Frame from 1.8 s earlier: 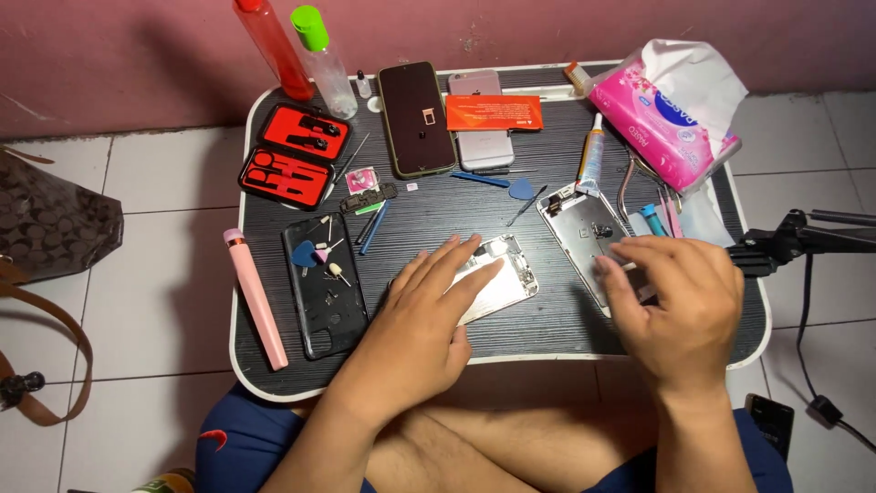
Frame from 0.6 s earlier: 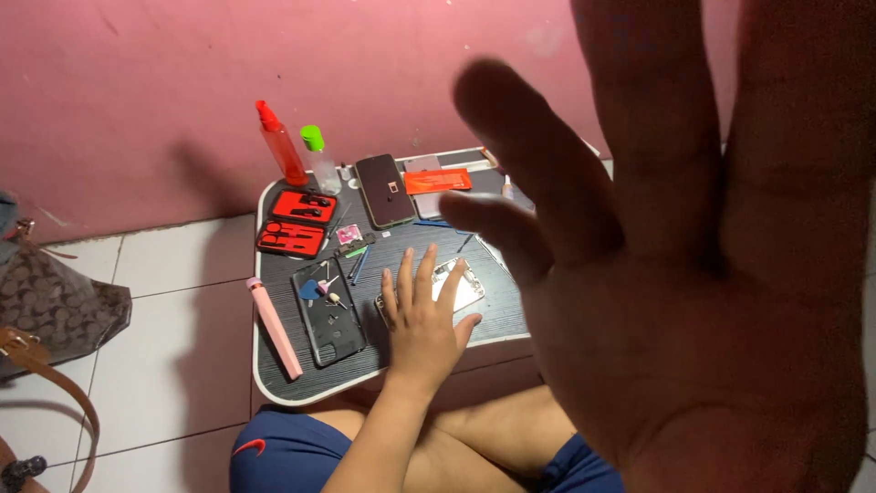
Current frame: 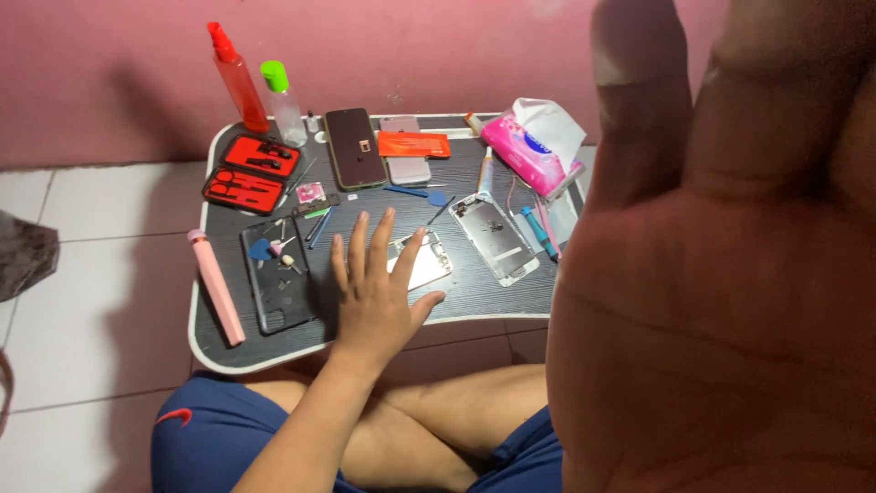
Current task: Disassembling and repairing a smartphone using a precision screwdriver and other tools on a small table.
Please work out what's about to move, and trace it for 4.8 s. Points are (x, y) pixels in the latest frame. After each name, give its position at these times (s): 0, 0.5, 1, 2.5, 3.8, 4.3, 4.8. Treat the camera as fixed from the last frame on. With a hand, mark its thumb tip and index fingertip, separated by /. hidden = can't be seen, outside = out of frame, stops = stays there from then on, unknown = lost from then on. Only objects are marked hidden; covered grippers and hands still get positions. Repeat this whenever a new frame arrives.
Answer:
blue precision screwdriver: (539, 233) (539, 233) (543, 240) (594, 214) (518, 262) (516, 262) (533, 237)
left hand: (440, 296)/(420, 232) (461, 299)/(429, 244) (514, 295)/(503, 258) (454, 264)/(453, 258) (450, 272)/(438, 272) (453, 268)/(441, 266) (448, 290)/(440, 255)

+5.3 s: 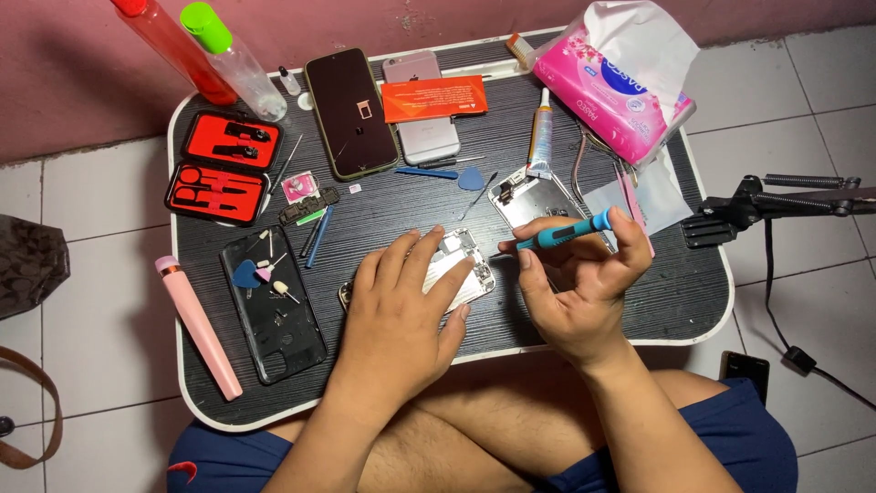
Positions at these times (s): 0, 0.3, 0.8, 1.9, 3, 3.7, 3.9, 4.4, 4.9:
blue precision screwdriver: (558, 236) (539, 240) (530, 241) hidden (492, 243) (493, 246) (493, 247) (493, 250) (521, 222)
right hand: (525, 260)/(601, 218) (509, 265)/(573, 227) (507, 265)/(566, 229) (482, 248)/(527, 220) (499, 240)/(526, 216) (489, 246)/(544, 236) (498, 242)/(548, 237) (493, 238)/(532, 224) (508, 245)/(548, 189)

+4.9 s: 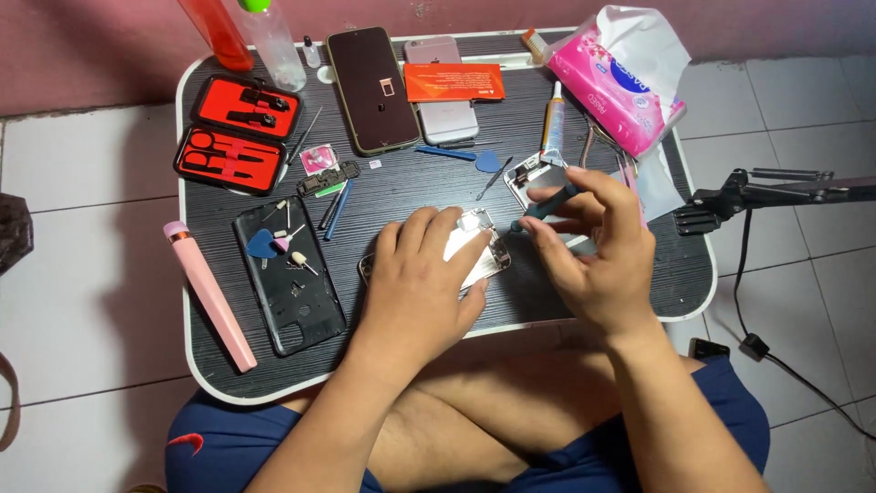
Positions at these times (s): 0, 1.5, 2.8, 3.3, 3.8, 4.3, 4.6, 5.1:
blue precision screwdriver: (545, 205) (553, 218) (540, 225) (545, 223) stops
left hand: (484, 281)/(485, 230) (485, 282)/(488, 233) (487, 257)/(486, 231) (480, 255)/(480, 240) (480, 251)/(481, 241) (480, 246)/(483, 241) (481, 243)/(482, 240) (487, 250)/(483, 233)
right hand: (527, 227)/(575, 174) (530, 236)/(588, 196) (536, 227)/(566, 200) (538, 230)/(574, 196) (532, 227)/(582, 190) stops

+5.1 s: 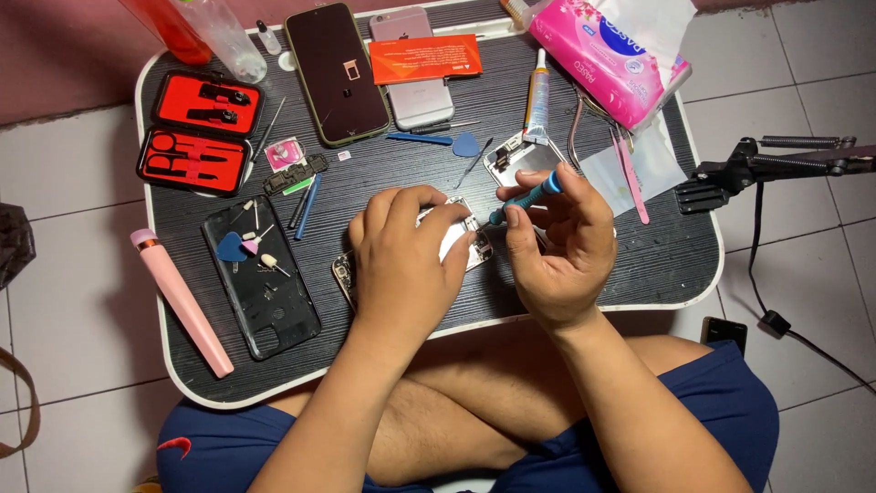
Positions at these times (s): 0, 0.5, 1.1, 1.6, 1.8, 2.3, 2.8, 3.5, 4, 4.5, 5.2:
blue precision screwdriver: (524, 199) (526, 196) (525, 209) (521, 208) (515, 217) (503, 221) (495, 209) (499, 206) (503, 199) (489, 210) (491, 201)
opened silver phone chassis: (415, 252) (417, 255) (418, 260) (417, 260) (415, 265) (422, 292) (432, 310) stops
left hand: (469, 236)/(464, 218) (471, 239)/(466, 229) (469, 236)/(463, 236) (466, 243)/(471, 226) (469, 242)/(466, 235) (463, 243)/(453, 244) (449, 237)/(437, 237) (432, 233)/(434, 241) stops
right hand: (510, 212)/(562, 165) (513, 213)/(556, 168) (516, 224)/(555, 192) (519, 221)/(551, 186) (505, 227)/(540, 195) (496, 235)/(519, 192) (487, 227)/(514, 187) (490, 230)/(537, 175) (492, 225)/(538, 168) (476, 223)/(514, 179) (479, 224)/(518, 172)

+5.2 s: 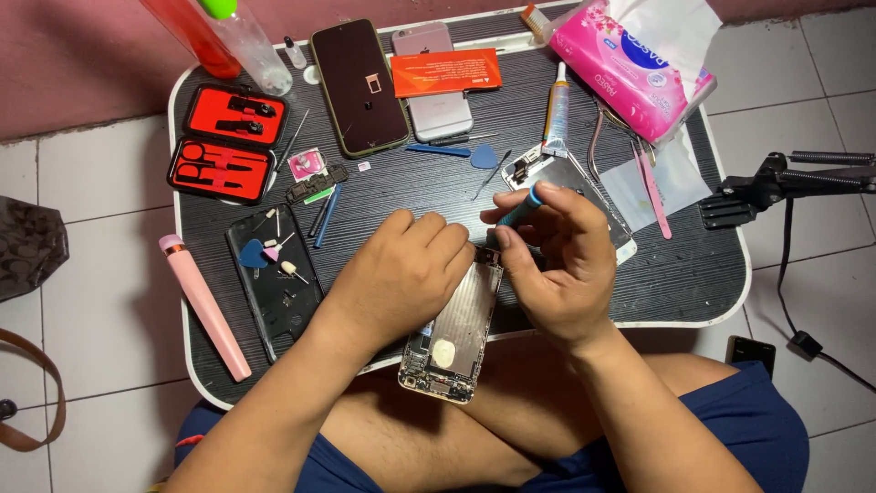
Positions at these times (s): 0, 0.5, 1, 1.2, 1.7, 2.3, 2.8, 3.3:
blue precision screwdriver: (516, 214) (525, 212) (524, 212) (523, 214) (524, 216) (504, 234) (514, 216) (527, 210)
right hand: (503, 235)/(544, 186) (514, 232)/(557, 181) (512, 232)/(557, 183) (511, 232)/(557, 186) (510, 234)/(553, 190) (497, 236)/(520, 209) (510, 231)/(533, 199) (521, 224)/(559, 186)

